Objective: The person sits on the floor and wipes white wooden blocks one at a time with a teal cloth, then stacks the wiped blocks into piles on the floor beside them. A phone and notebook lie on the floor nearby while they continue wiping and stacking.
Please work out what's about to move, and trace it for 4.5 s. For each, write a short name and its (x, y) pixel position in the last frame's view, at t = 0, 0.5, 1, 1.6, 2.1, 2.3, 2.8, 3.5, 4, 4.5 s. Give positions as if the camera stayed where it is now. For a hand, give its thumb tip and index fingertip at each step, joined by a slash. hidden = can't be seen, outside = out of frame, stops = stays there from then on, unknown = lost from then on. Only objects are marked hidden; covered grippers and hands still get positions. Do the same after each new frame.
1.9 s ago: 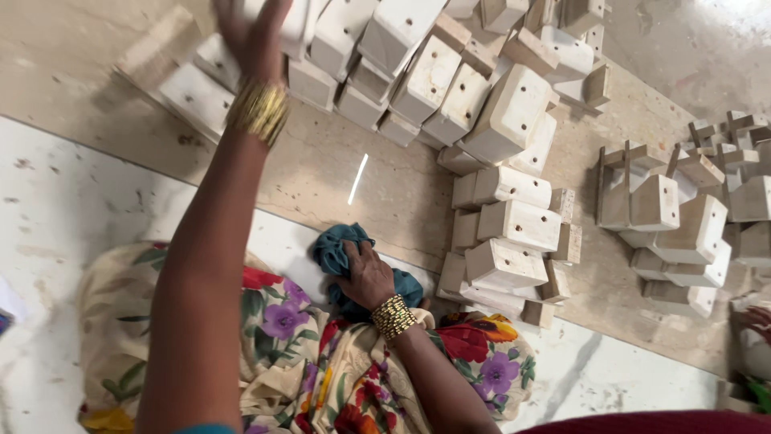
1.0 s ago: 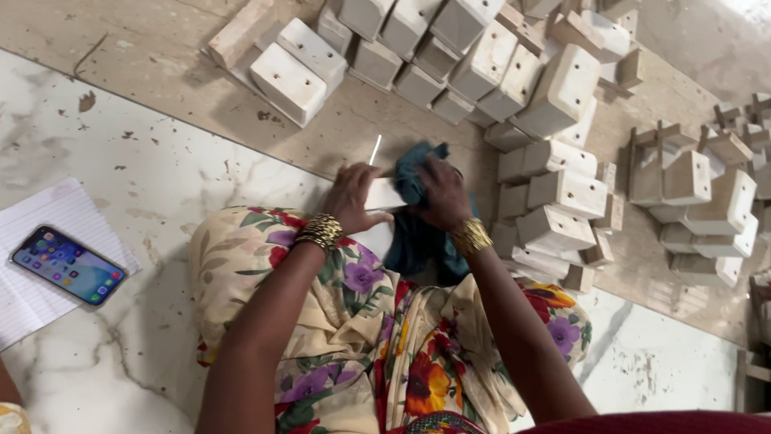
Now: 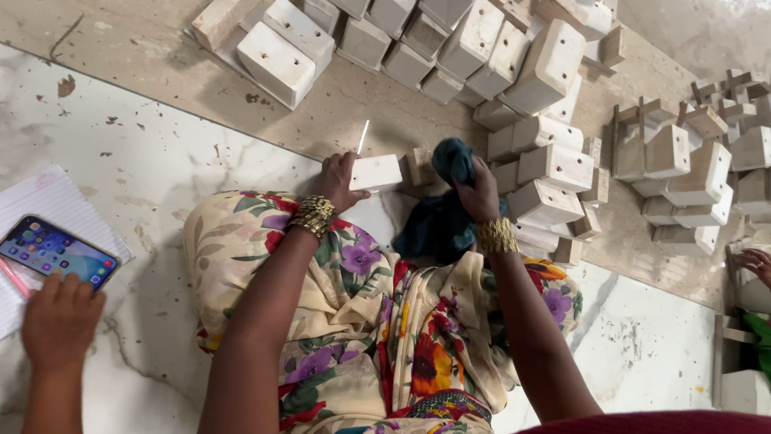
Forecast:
teal cloth: (441, 211) (427, 210) (420, 214) (419, 216) (415, 218) (409, 217) (403, 207) (424, 193) (437, 193) (425, 208)
white wooden block with two holes: (381, 172) (371, 152) (201, 108) (234, 80) stops
white wooden block with two holes: (446, 8) (446, 8) (446, 8) (446, 8) (446, 8) (446, 8) (425, 57) (369, 169) stops
left hand: (371, 197)/(357, 150) (345, 167)/(347, 135) (232, 96)/(185, 130) (294, 90)/(209, 77) (384, 56)/(305, 11) (484, 7)/outside (433, 87)/(404, 29) (369, 192)/(361, 144) (373, 188)/(362, 142) (377, 190)/(354, 138)
right hand: (445, 178)/(446, 164) (427, 178)/(437, 166) (400, 196)/(421, 171) (395, 196)/(411, 172) (390, 205)/(399, 177) (379, 203)/(389, 173) (380, 209)/(369, 169) (424, 180)/(410, 145) (388, 194)/(389, 163) (419, 184)/(422, 150)

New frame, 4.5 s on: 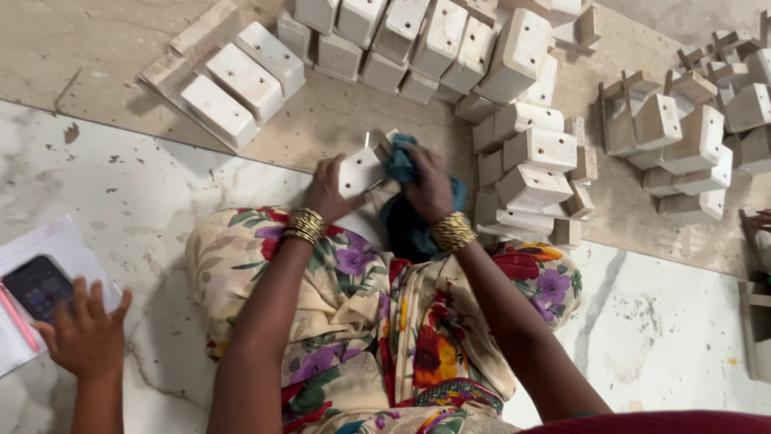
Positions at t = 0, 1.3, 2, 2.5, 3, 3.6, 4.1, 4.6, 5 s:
teal cloth: (416, 205) (416, 221) (411, 223) (405, 226) (404, 226) (406, 217) (408, 202) (406, 202) (416, 173)
white wooden block with two holes: (360, 172) (267, 34) (274, 29) stops
white wooden block with two holes: (401, 27) (401, 27) (401, 27) (406, 13) (406, 23) (345, 144) (364, 161) stops
left hand: (368, 193)/(340, 147) (302, 38)/outside (360, 16)/outside (401, 25)/outside (403, 57)/(385, 17) (349, 162)/(318, 124) (364, 183)/(353, 134) (372, 186)/(348, 131) (368, 182)/(354, 137)
right hand: (407, 182)/(405, 149) (403, 221)/(392, 204) (398, 224)/(386, 208) (388, 230)/(379, 214) (388, 228)/(377, 212) (387, 236)/(376, 201) (414, 182)/(423, 145) (417, 182)/(400, 153) (394, 160)/(388, 147)

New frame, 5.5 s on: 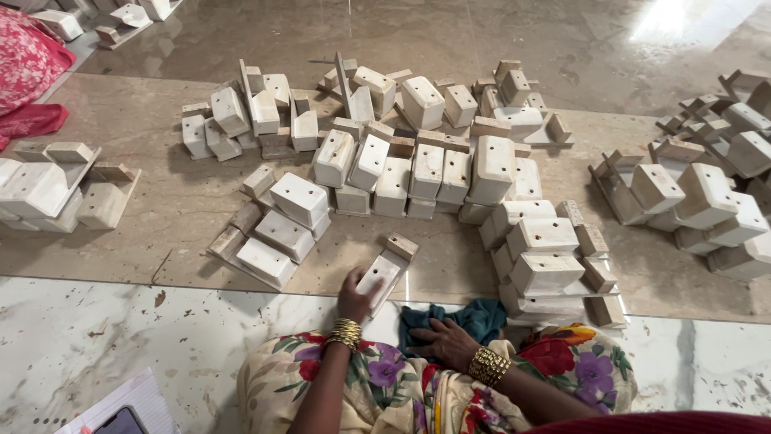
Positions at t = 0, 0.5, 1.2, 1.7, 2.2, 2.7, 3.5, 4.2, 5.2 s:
teal cloth: (455, 325) (451, 329) (438, 329) (435, 330) (437, 334) (442, 314) (429, 323) (456, 305) (451, 311)
white wooden block with two holes: (379, 277) (406, 299) (386, 293) (267, 233) (276, 222) stops
white wooden block with two holes: (369, 159) (369, 159) (369, 159) (369, 159) (369, 159) (369, 159) (368, 165) (381, 292) (391, 295)
left hand: (387, 280)/(366, 264) (416, 301)/(393, 300) (393, 297)/(372, 274) (269, 229)/(252, 228) (284, 222)/(253, 220) (312, 248)/(279, 233) (380, 184)/(346, 151) (380, 310)/(363, 269) (393, 315)/(378, 277)
right hand: (431, 350)/(407, 343) (418, 321)/(413, 282) (428, 324)/(422, 297) (432, 339)/(409, 309) (431, 346)/(407, 315) (440, 312)/(437, 272) (426, 360)/(395, 306) (463, 313)/(451, 282) (426, 334)/(417, 323)

